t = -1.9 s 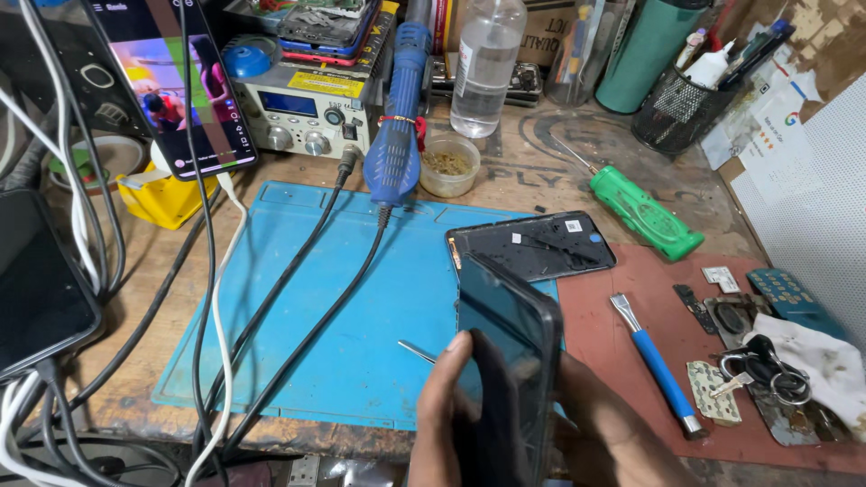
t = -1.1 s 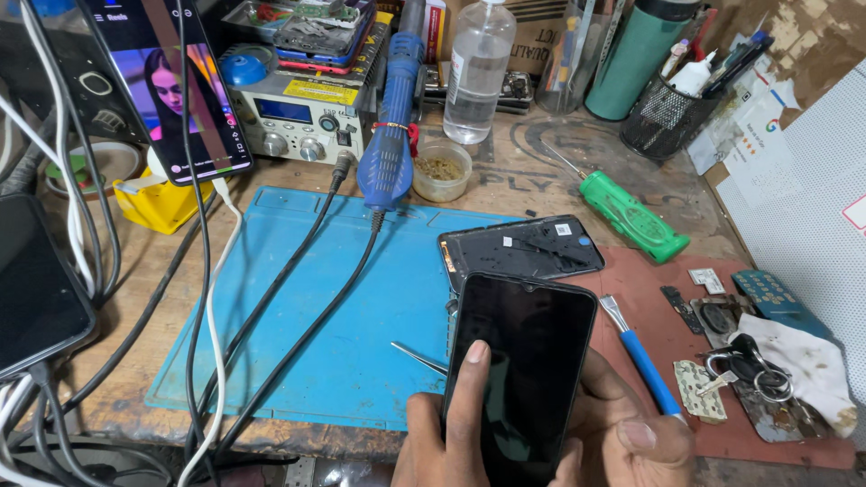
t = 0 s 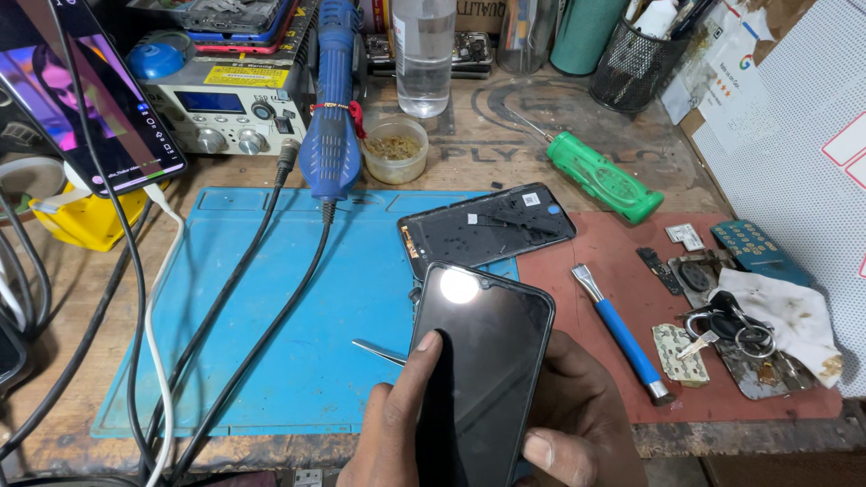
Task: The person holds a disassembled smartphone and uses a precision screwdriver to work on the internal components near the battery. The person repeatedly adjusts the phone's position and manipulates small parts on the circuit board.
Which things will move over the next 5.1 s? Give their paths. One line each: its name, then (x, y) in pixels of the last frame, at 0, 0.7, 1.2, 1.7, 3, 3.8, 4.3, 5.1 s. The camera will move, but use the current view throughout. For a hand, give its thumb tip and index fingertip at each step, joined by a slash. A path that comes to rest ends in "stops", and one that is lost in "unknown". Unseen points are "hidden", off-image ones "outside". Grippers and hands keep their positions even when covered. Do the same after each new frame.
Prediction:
disassembled Tecno smartphone: (476, 387) (480, 388) (481, 390) (478, 392) (482, 387) (285, 427) (203, 471) (148, 485)
left hand: (450, 415)/(420, 336) (471, 421)/(426, 341) (522, 461)/(421, 342) (524, 468)/(418, 344) (494, 451)/(414, 345) outside/(360, 456) outside/(317, 471) outside/(220, 405)
right hand: (540, 424)/(497, 339) (542, 424)/(503, 335) (543, 426)/(503, 334) (538, 431)/(503, 327) (553, 427)/(511, 325) (537, 446)/(526, 424) outside/(457, 483) outside

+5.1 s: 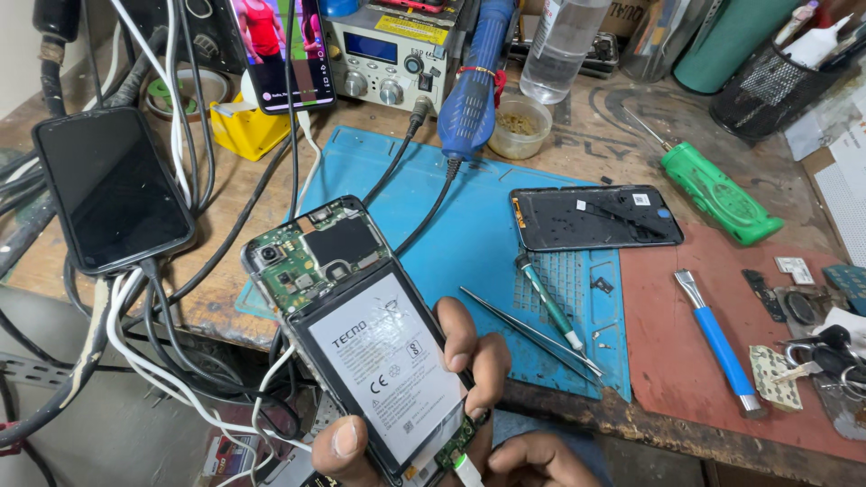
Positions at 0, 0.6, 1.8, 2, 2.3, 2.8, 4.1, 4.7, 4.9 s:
disassembled Tecno smartphone: (368, 341) (321, 374) (388, 316) (393, 331) (420, 336) (452, 323) (486, 307) stops
metal tweezers: (530, 331) (530, 331) (530, 331) (530, 331) (530, 323) (719, 325) (673, 317) stops
left hand: (333, 422)/(413, 296) (395, 403)/(441, 291) (432, 364)/(386, 306) (435, 370)/(375, 320) (446, 375)/(394, 317) (466, 368)/(370, 305) (509, 359)/(467, 314) (552, 374)/(532, 337) (540, 377)/(532, 340)
right hand: (509, 479)/(503, 457) (464, 485)/(481, 447) (564, 359)/(617, 293) (541, 372)/(555, 327) (575, 380)/(583, 362) (720, 377)/(728, 373) (695, 380)/(703, 364) (688, 381)/(695, 358) (690, 379)/(703, 356)

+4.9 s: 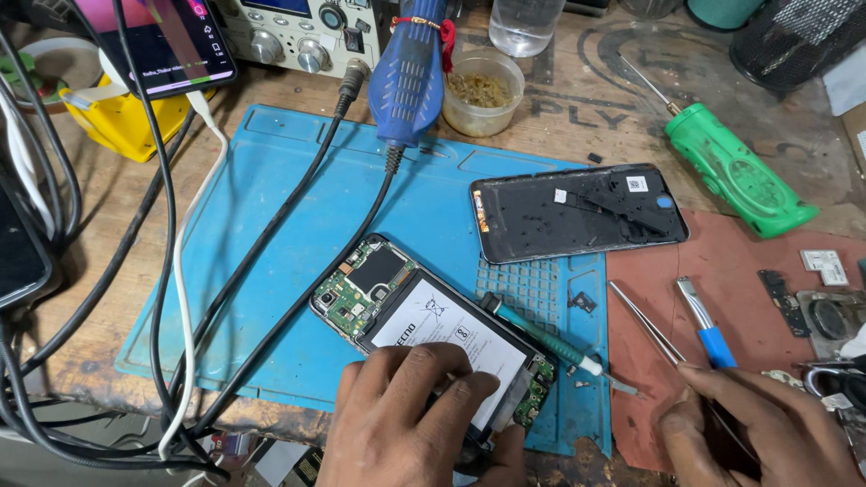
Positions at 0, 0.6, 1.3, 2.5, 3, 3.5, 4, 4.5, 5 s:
metal tweezers: (674, 357) (673, 355) (662, 344) stops
left hand: (494, 440)/(484, 394) (502, 436)/(486, 406) (503, 443)/(494, 416) (471, 461)/(502, 398) (484, 462)/(502, 393) (502, 452)/(504, 398) (507, 443)/(505, 398) (498, 454)/(507, 395) (501, 432)/(494, 408)
right hand: (685, 411)/(703, 384) (679, 418)/(690, 378) (593, 437)/(563, 396) (572, 449)/(561, 401) (549, 478)/(555, 457) (576, 456)/(553, 416) (560, 470)/(565, 426) (554, 445)/(559, 428) (549, 434)/(545, 409)

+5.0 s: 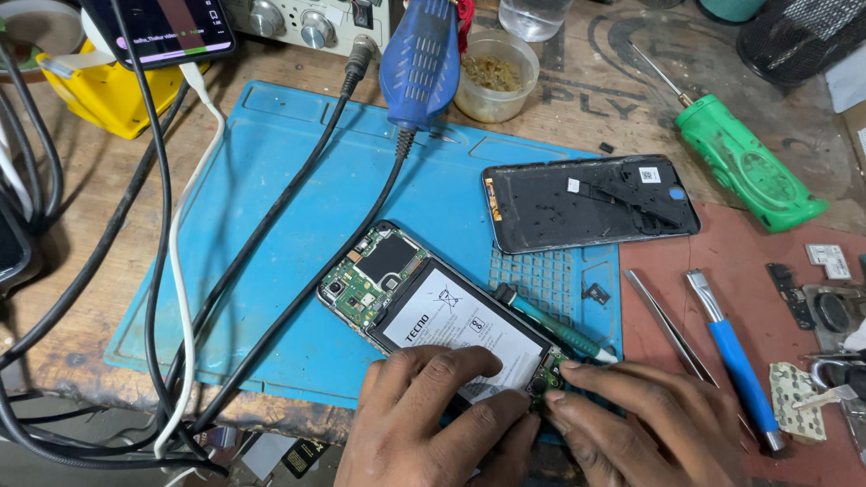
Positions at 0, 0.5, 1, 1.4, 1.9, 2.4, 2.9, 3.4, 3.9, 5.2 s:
left hand: (521, 429)/(516, 404) (506, 412)/(510, 410) (506, 413)/(508, 406) (506, 414)/(509, 411) (503, 409)/(502, 412) (507, 404)/(503, 412) (511, 409)/(505, 413) (512, 423)/(506, 417) (511, 428)/(506, 411) (500, 429)/(501, 411)
right hand: (563, 429)/(560, 403) (596, 433)/(572, 405) (591, 445)/(556, 410) (583, 449)/(559, 413) (588, 429)/(569, 405) (587, 438)/(568, 408) (585, 442)/(570, 411) (587, 439)/(572, 414) (592, 435)/(570, 410) (586, 438)/(570, 412)

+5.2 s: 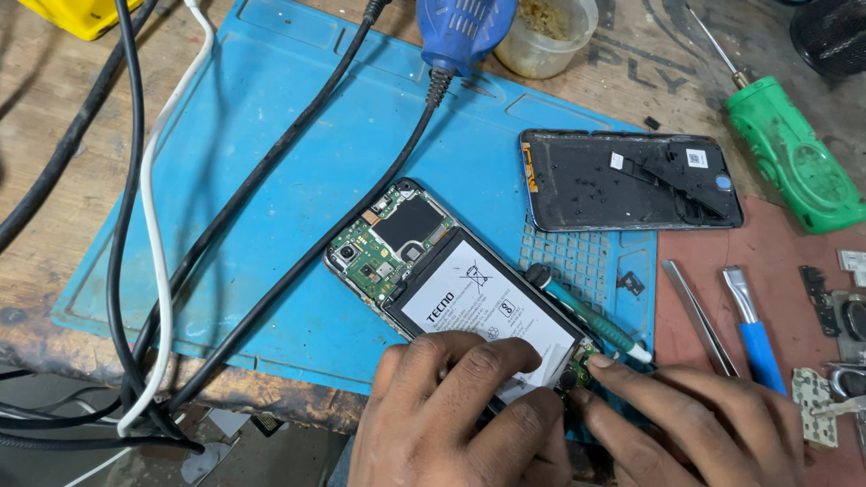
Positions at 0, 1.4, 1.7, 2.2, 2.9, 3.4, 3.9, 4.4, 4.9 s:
disassembled Tecno smartphone: (463, 298) (471, 315) (468, 324) (467, 322) (469, 325) (469, 315) (473, 316) (470, 313) (465, 310)
black plastic speaker cover: (678, 189) (678, 189) (677, 195) (771, 161) (793, 262) (644, 425) (632, 421) (598, 413) (571, 403)
left hand: (533, 427)/(542, 410) (539, 438)/(544, 416) (540, 445)/(543, 421) (539, 449)/(540, 424) (537, 448)/(543, 421) (538, 444)/(542, 421) (544, 447)/(544, 418) (523, 474)/(544, 414) (522, 458)/(518, 429)
right hand: (607, 436)/(592, 407) (798, 277)/(809, 236) (718, 219)/(731, 189) (787, 212)/(829, 158) outside/(832, 242) outside/(642, 454) (617, 483)/(663, 449) (606, 486)/(632, 420) (582, 480)/(587, 422)

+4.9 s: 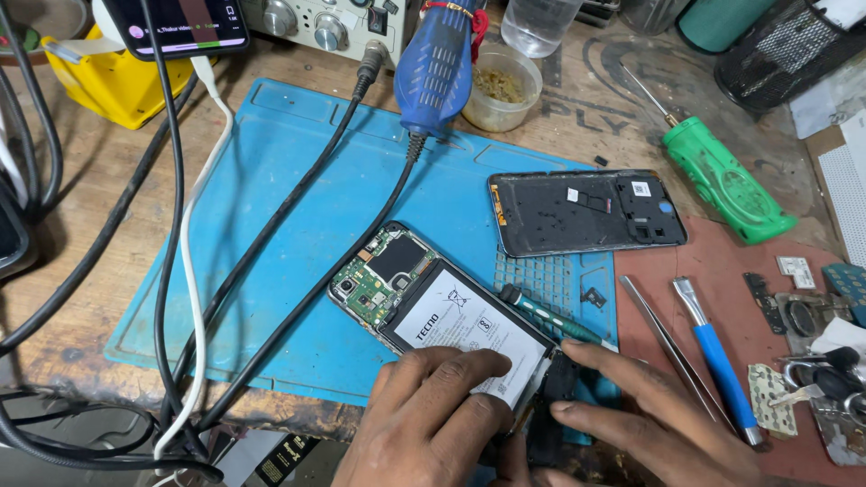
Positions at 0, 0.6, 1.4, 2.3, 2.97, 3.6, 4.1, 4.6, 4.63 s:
teal precision screwdriver: (560, 322) (560, 322) (560, 322) (560, 322) (560, 322) (560, 322) (560, 322) (649, 271) (692, 249)
black plastic speaker cover: (552, 406) (546, 402) (539, 402) (546, 402) (539, 405) (542, 413) (558, 390) stops
left hand: (504, 448)/(497, 420) (513, 441)/(500, 421) (490, 437)/(501, 407) (535, 453)/(514, 418) (513, 440)/(499, 439) (510, 472)/(508, 435) (509, 424)/(531, 387) (513, 417)/(527, 387) (513, 417)/(527, 388)
right hand: (565, 473)/(563, 417) (579, 450)/(560, 401) (554, 445)/(544, 414) (564, 443)/(555, 420) (565, 436)/(541, 398) (590, 420)/(555, 380) (659, 384)/(653, 339) (678, 328)/(712, 237) (695, 305)/(757, 206)

